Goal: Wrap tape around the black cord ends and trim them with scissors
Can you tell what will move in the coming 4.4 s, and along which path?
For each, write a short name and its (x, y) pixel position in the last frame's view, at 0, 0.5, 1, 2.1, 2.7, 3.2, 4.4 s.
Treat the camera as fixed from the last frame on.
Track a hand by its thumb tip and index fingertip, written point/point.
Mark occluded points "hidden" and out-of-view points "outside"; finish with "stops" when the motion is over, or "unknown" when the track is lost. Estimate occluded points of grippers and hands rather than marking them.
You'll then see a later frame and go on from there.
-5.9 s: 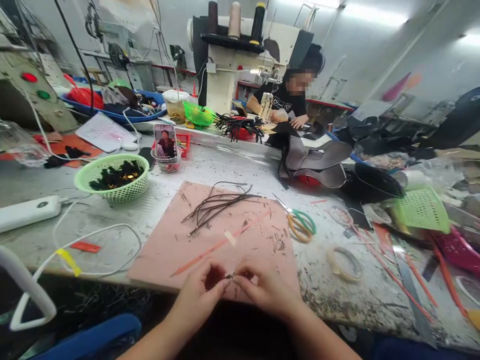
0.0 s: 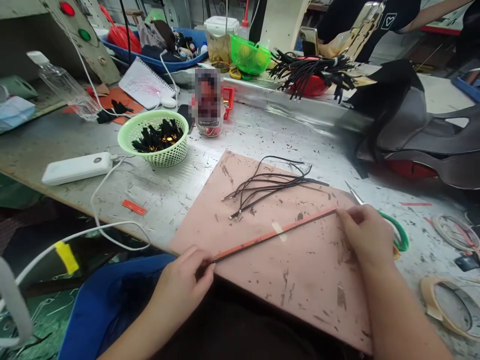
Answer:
roll of masking tape: (452, 308) (452, 308) (471, 290) outside outside outside outside
black cord: (275, 235) (276, 236) hidden (413, 287) (407, 287) (409, 286) (454, 322)
right hand: (339, 209)/(347, 217) (339, 206)/(345, 213) (432, 278)/(444, 291) (346, 318)/(365, 313) (380, 358)/(376, 335) (372, 349)/(369, 337) (354, 335)/(347, 327)

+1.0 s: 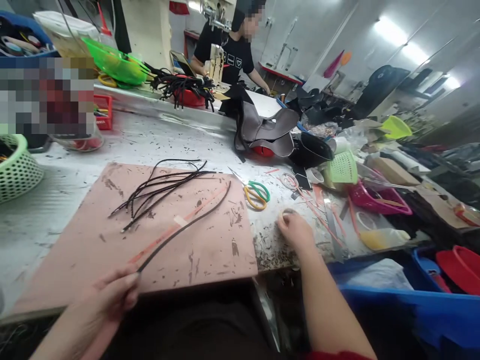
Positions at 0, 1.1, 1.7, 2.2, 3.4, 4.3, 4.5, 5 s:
roll of masking tape: (289, 216) (264, 289) (264, 292) (263, 287) (264, 286) (260, 277) (260, 278) (270, 254)
black cord: hidden (241, 228) (237, 229) (238, 229) (260, 237) (269, 250) (279, 241) (246, 239)
right hand: (280, 218)/(286, 223) (226, 274)/(234, 262) (227, 285)/(229, 271) (223, 283)/(230, 276) (221, 281)/(220, 280) (223, 280)/(223, 280) (220, 278)/(221, 280) (243, 246)/(233, 245)

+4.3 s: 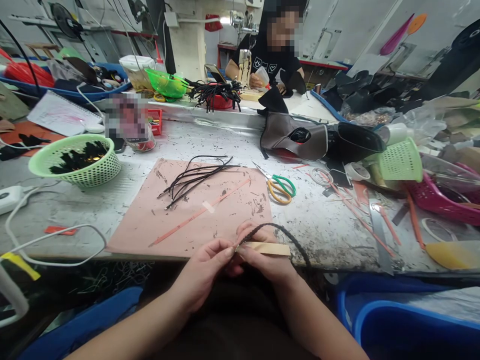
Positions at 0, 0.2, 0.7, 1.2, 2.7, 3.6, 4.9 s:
roll of masking tape: (270, 249) (270, 251) (286, 238) hidden (339, 228) stops
green and yellow scissors: (275, 185) (275, 185) (275, 185) (275, 185) (293, 206) (247, 260) (222, 218)
black cord: (281, 229) (292, 222) (260, 219) (240, 195) (237, 197) (237, 200) (193, 178)
left hand: (239, 248)/(237, 256) (236, 248)/(234, 257) (227, 248)/(222, 259) (214, 229)/(212, 238) (209, 227)/(211, 233) (208, 229)/(211, 232) (164, 222)/(163, 223)
right hand: (237, 247)/(237, 248) (235, 247)/(235, 248) (260, 228)/(250, 227) (311, 208)/(322, 220) (285, 211)/(285, 197) (241, 272)/(236, 265) (224, 222)/(223, 208)

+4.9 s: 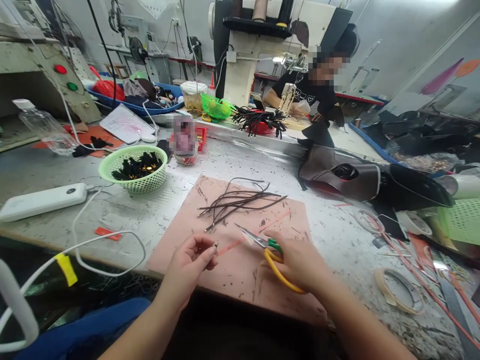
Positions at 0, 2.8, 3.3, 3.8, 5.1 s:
roll of masking tape: (399, 291) (399, 291) (399, 291) hidden (382, 259)
green and yellow scissors: (270, 251) (336, 224) stops
black cord: (215, 246) (236, 241) (235, 242) (241, 242) hidden
right hand: (268, 254)/(265, 236) (295, 209)/(289, 209) (293, 207)/(290, 207) (295, 212)/(292, 209) (370, 253)/(368, 256)

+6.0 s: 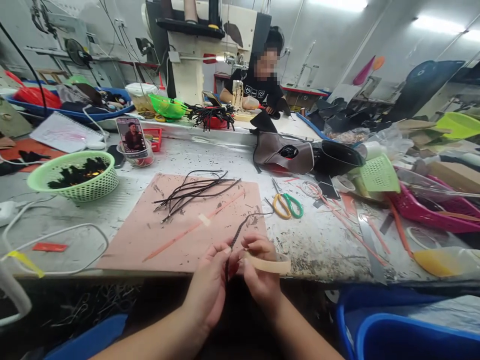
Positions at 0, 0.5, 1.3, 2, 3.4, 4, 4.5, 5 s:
roll of masking tape: (269, 264) (279, 265) (257, 254) (263, 258) (269, 256) (264, 256) (266, 260) (308, 242)
black cord: (247, 217) (245, 216) (247, 218) (244, 213) (277, 232) (265, 229) (251, 239) (235, 221)
left hand: (235, 246)/(227, 250) (229, 245)/(222, 250) (229, 250)/(226, 256) (232, 256)/(232, 258) (238, 261)/(239, 268) (241, 262)/(238, 275) (238, 259)/(239, 266) (218, 242)/(216, 247)
right hand: (247, 258)/(251, 251) (242, 253)/(243, 254) (231, 252)/(239, 250) (233, 253)/(237, 253) (237, 258)/(241, 258) (239, 264)/(234, 262) (239, 258)/(238, 259) (283, 229)/(273, 223)

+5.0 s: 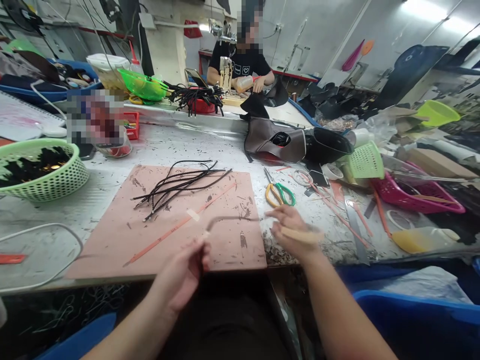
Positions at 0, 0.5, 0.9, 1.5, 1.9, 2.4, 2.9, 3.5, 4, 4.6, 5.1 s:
roll of masking tape: (301, 235) (306, 227) (308, 221) stops
green and yellow scissors: (275, 190) (274, 189) (272, 206) (225, 251) (231, 259) (233, 314) (236, 309) (273, 240) (287, 224) stops
black cord: (227, 218) (213, 209) (207, 207) (212, 220) (216, 214) (212, 212) (215, 213) (215, 207) (216, 205) (200, 204) (181, 192)
left hand: (209, 242)/(206, 248) (212, 243)/(210, 251) (202, 244)/(201, 255) (210, 259)/(213, 268) (204, 261)/(202, 275) (189, 265)/(191, 274) (190, 263)/(192, 270) (181, 247)/(183, 251) (187, 252)/(197, 258) (146, 225)/(155, 228) (138, 210)/(146, 211)
right hand: (275, 222)/(265, 216) (283, 197)/(283, 191) (271, 216)/(269, 196) (209, 261)/(220, 227) (226, 271)/(223, 241) (232, 333)/(220, 304) (231, 327)/(219, 299) (261, 239)/(267, 229) (232, 200)/(229, 198) (181, 182)/(183, 184) (198, 163)/(200, 165)

